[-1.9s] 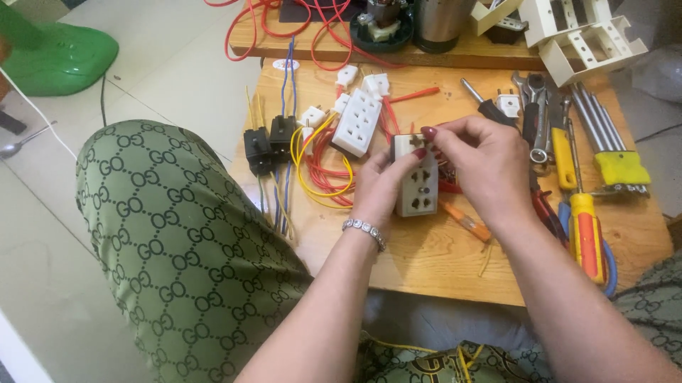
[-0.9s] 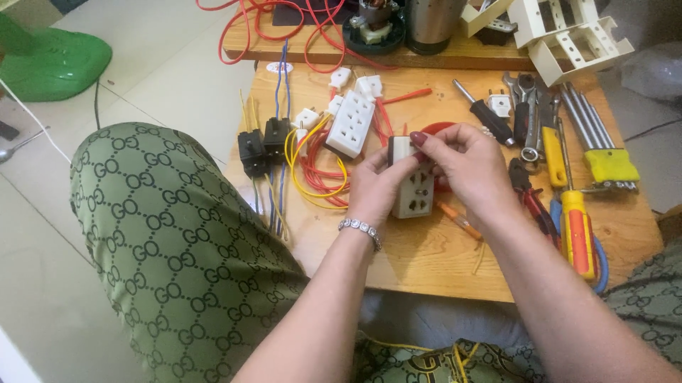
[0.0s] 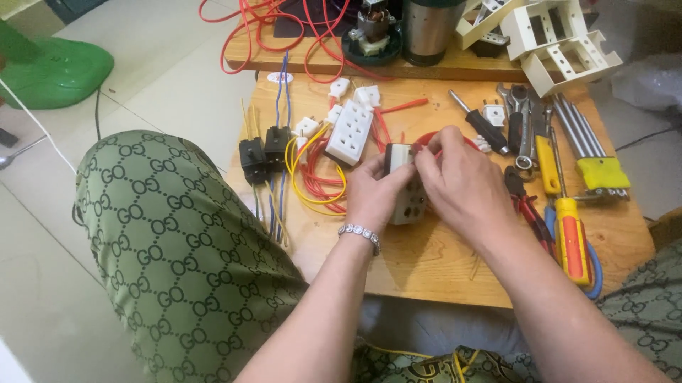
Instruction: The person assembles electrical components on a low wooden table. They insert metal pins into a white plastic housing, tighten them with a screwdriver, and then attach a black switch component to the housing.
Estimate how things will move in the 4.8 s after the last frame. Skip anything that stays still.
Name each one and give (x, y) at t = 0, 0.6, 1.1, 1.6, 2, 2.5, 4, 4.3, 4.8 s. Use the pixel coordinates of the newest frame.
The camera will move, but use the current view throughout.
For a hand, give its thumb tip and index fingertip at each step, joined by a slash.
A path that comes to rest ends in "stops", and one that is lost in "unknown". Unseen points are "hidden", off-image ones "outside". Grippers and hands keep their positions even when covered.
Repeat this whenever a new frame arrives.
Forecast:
beige power socket block with black base: (406, 185) (408, 184) (410, 187) (409, 186) (411, 187) (390, 177) (377, 148) stops
small orange screwdriver: (451, 220) (451, 220) (451, 220) (451, 220) (451, 220) (451, 220) (443, 158) (442, 158) (436, 167)
left hand: (419, 166)/(398, 155) (422, 168)/(401, 155) (425, 172)/(404, 157) (421, 169)/(400, 156) (424, 171)/(403, 157) (404, 155)/(381, 152) (394, 153)/(371, 131) (402, 155)/(378, 131) (396, 157)/(376, 130)
right hand: (425, 154)/(433, 156) (431, 154)/(433, 161) (432, 153)/(434, 166) (427, 159)/(432, 164) (431, 154)/(430, 161) (475, 162)/(479, 167) (459, 174)/(448, 165) (457, 174)/(448, 165) (450, 177)/(443, 177)

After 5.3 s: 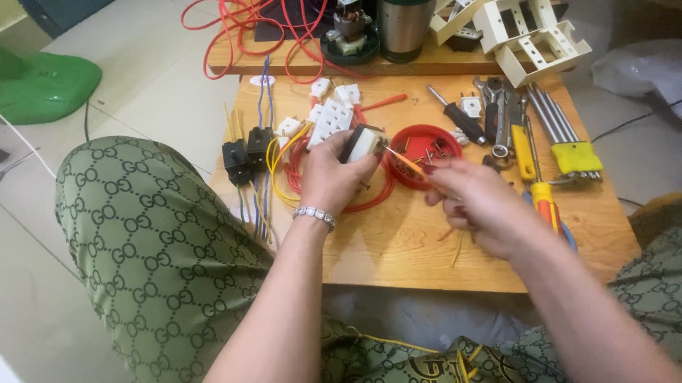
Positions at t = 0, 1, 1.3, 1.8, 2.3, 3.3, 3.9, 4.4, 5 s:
small orange screwdriver: (415, 168) (417, 168) (412, 174) (416, 178) (407, 176) (398, 171) (401, 178) (398, 179) (404, 178)
left hand: (379, 163)/(362, 136) (379, 162)/(361, 136) (377, 164)/(363, 138) (378, 168)/(366, 142) (374, 169)/(362, 144) (375, 170)/(364, 144) (374, 176)/(365, 149) (375, 178)/(364, 152) (371, 172)/(365, 148)
right hand: (429, 170)/(421, 168) (420, 189)/(418, 166) (426, 177)/(425, 181) (424, 179)/(425, 178) (418, 175)/(405, 175) (416, 184)/(403, 169) (422, 183)/(421, 183) (414, 186)/(404, 184) (420, 174)/(407, 173)

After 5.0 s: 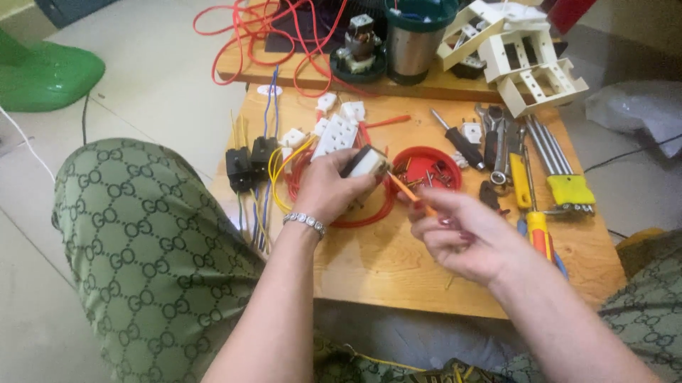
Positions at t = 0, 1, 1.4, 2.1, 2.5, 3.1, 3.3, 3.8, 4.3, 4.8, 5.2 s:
beige power socket block with black base: (365, 167) (361, 171) (355, 156) (402, 190) (390, 194) (361, 166) (364, 166) (368, 162) (372, 157) (376, 161) (375, 163)
small orange screwdriver: (409, 194) (397, 180) (413, 236) (424, 143) (421, 145) (406, 179) (405, 181) (407, 181) (410, 191) (407, 192) (404, 197)
left hand: (377, 185)/(371, 161) (380, 175)/(365, 153) (349, 137)/(333, 130) (409, 197)/(389, 169) (402, 206)/(385, 169) (376, 171)/(347, 137) (378, 174)/(351, 137) (380, 172)/(355, 134) (380, 176)/(365, 133) (375, 185)/(370, 140) (371, 186)/(369, 144)
right hand: (424, 191)/(411, 189) (408, 190)/(395, 187) (394, 187)/(385, 194) (425, 152)/(423, 165) (417, 157)/(415, 161) (426, 202)/(414, 178) (425, 201)/(414, 177) (426, 203)/(415, 180) (429, 198)/(415, 186) (427, 205)/(416, 208) (422, 207)/(408, 209)

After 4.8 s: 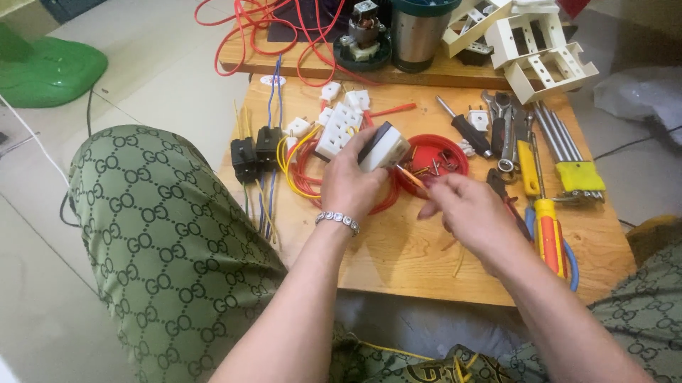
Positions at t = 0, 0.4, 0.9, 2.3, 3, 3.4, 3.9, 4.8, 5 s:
right hand: (435, 192)/(424, 196) (429, 195)/(415, 198) (423, 186)/(420, 194) (423, 191)/(414, 180) (426, 192)/(414, 182) (419, 202)/(408, 182) (423, 189)/(410, 183) (433, 194)/(416, 181) (426, 192)/(410, 180)

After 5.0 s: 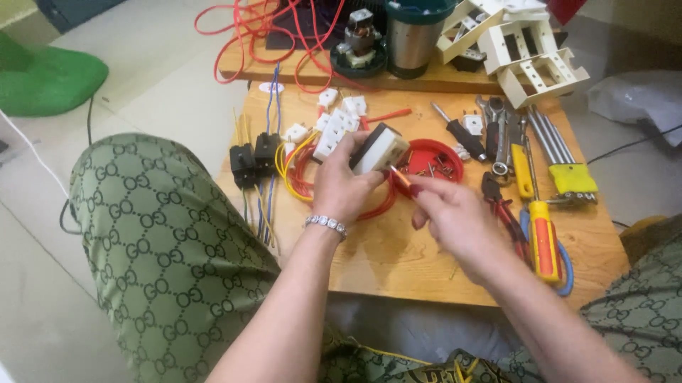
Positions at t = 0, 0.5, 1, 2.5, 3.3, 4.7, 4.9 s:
beige power socket block with black base: (379, 151) (376, 152) (378, 151) (379, 151) (375, 149) (280, 126) (298, 138)
small orange screwdriver: (404, 181) (405, 185) (414, 188) (409, 185) (404, 175) (464, 170) (498, 158)
left hand: (387, 175)/(375, 136) (386, 174)/(371, 136) (384, 173)/(372, 133) (385, 175)/(373, 134) (384, 170)/(370, 130) (303, 133)/(242, 113) (311, 158)/(266, 116)
right hand: (422, 195)/(406, 183) (410, 201)/(399, 178) (429, 194)/(422, 194) (416, 188)/(404, 176) (417, 197)/(400, 174) (447, 188)/(453, 171) (480, 185)/(503, 155)

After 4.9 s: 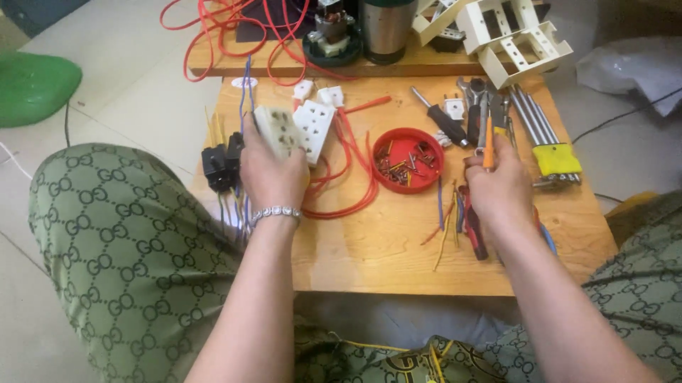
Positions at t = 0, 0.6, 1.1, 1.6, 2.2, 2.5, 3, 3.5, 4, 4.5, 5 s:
round red dish of screws: (407, 160) (407, 160) (407, 160) (407, 160) (407, 160) (407, 160) (410, 164) (420, 166) stops
left hand: (296, 154)/(247, 114) (263, 127)/(261, 109) (311, 152)/(262, 113) (332, 179)/(333, 154) (374, 200)/(374, 170) (355, 192)/(364, 165) (384, 205)/(375, 169) (389, 205)/(382, 168) (386, 199)/(382, 158) (389, 164)/(389, 157) (376, 149)/(374, 123)
right hand: (472, 174)/(495, 141) (490, 178)/(491, 149) (473, 180)/(478, 154) (463, 186)/(469, 162) (466, 191)/(473, 158) (463, 191)/(469, 158) (461, 190)/(467, 164) (461, 190)/(467, 167) (462, 188)/(466, 163) (492, 148)/(502, 129) (512, 117)/(530, 77)

